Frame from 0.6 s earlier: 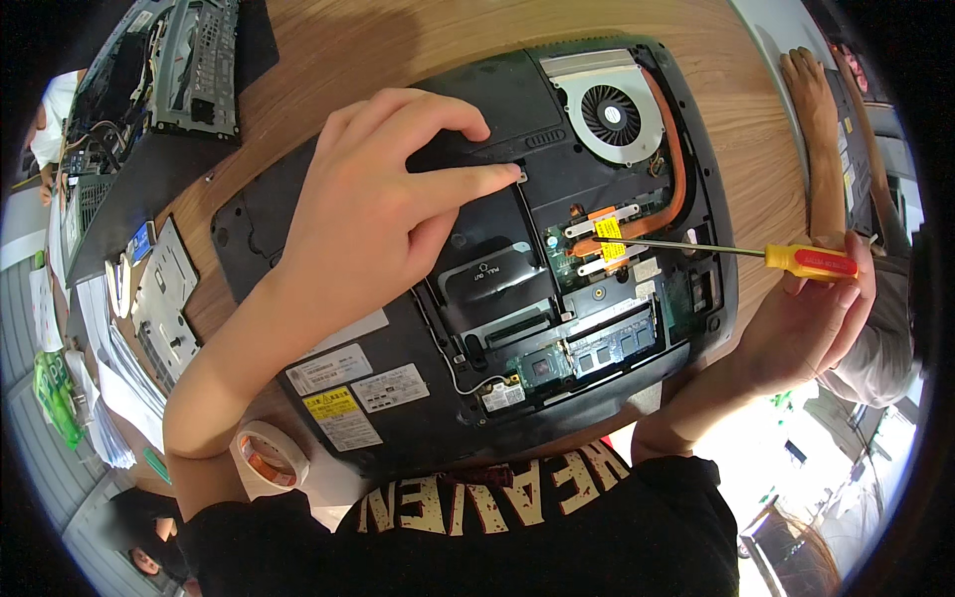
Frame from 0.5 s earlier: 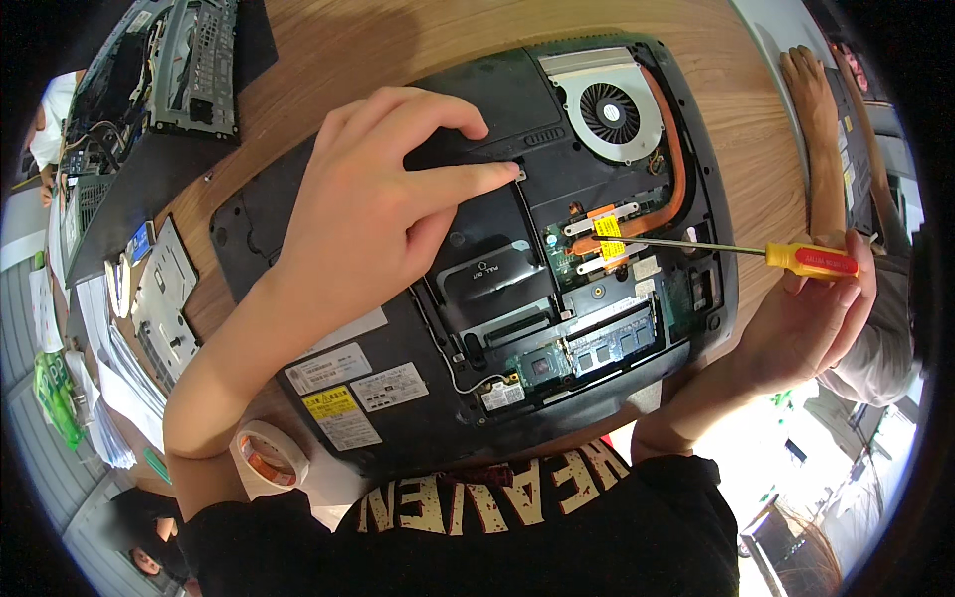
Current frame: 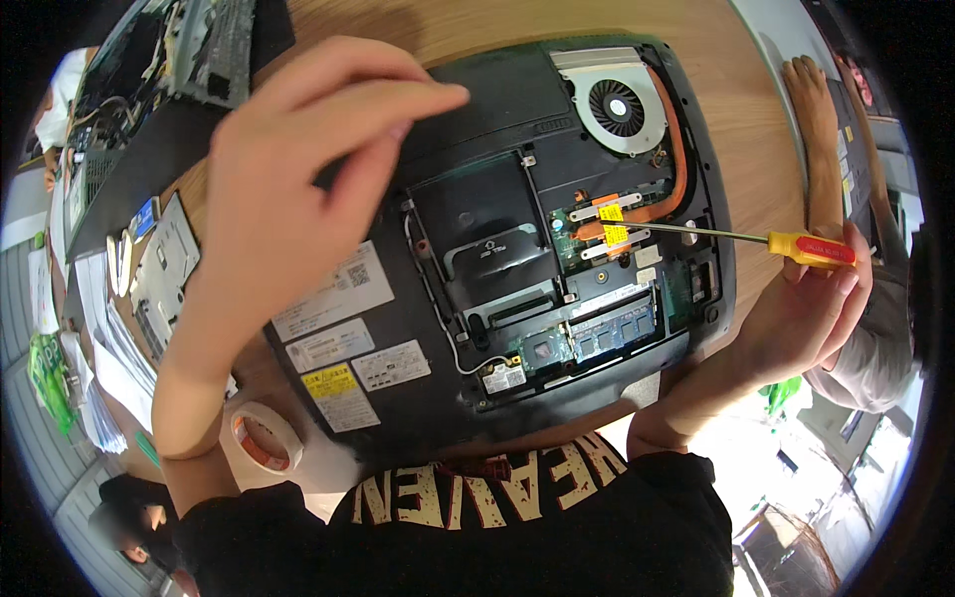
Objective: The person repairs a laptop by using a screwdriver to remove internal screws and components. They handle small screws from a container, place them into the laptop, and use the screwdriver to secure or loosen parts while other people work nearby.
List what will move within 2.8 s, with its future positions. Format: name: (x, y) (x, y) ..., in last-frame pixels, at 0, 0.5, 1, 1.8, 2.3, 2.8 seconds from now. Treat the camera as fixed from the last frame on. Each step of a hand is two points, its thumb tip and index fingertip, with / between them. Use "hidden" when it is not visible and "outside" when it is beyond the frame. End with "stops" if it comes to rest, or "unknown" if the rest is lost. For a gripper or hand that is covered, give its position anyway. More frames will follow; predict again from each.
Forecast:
yellow and red screwdriver: (770, 242) (775, 225) (768, 224) (641, 183) (639, 182) (634, 177)
left hand: (376, 126)/(443, 99) (180, 406)/(176, 382) (249, 435)/(235, 422) (257, 435)/(249, 424) stops
right hand: (848, 280)/(848, 220) (852, 249)/(836, 204) (822, 153)/(776, 142) (595, 197)/(604, 168) (582, 189)/(600, 173) (578, 188)/(595, 175)

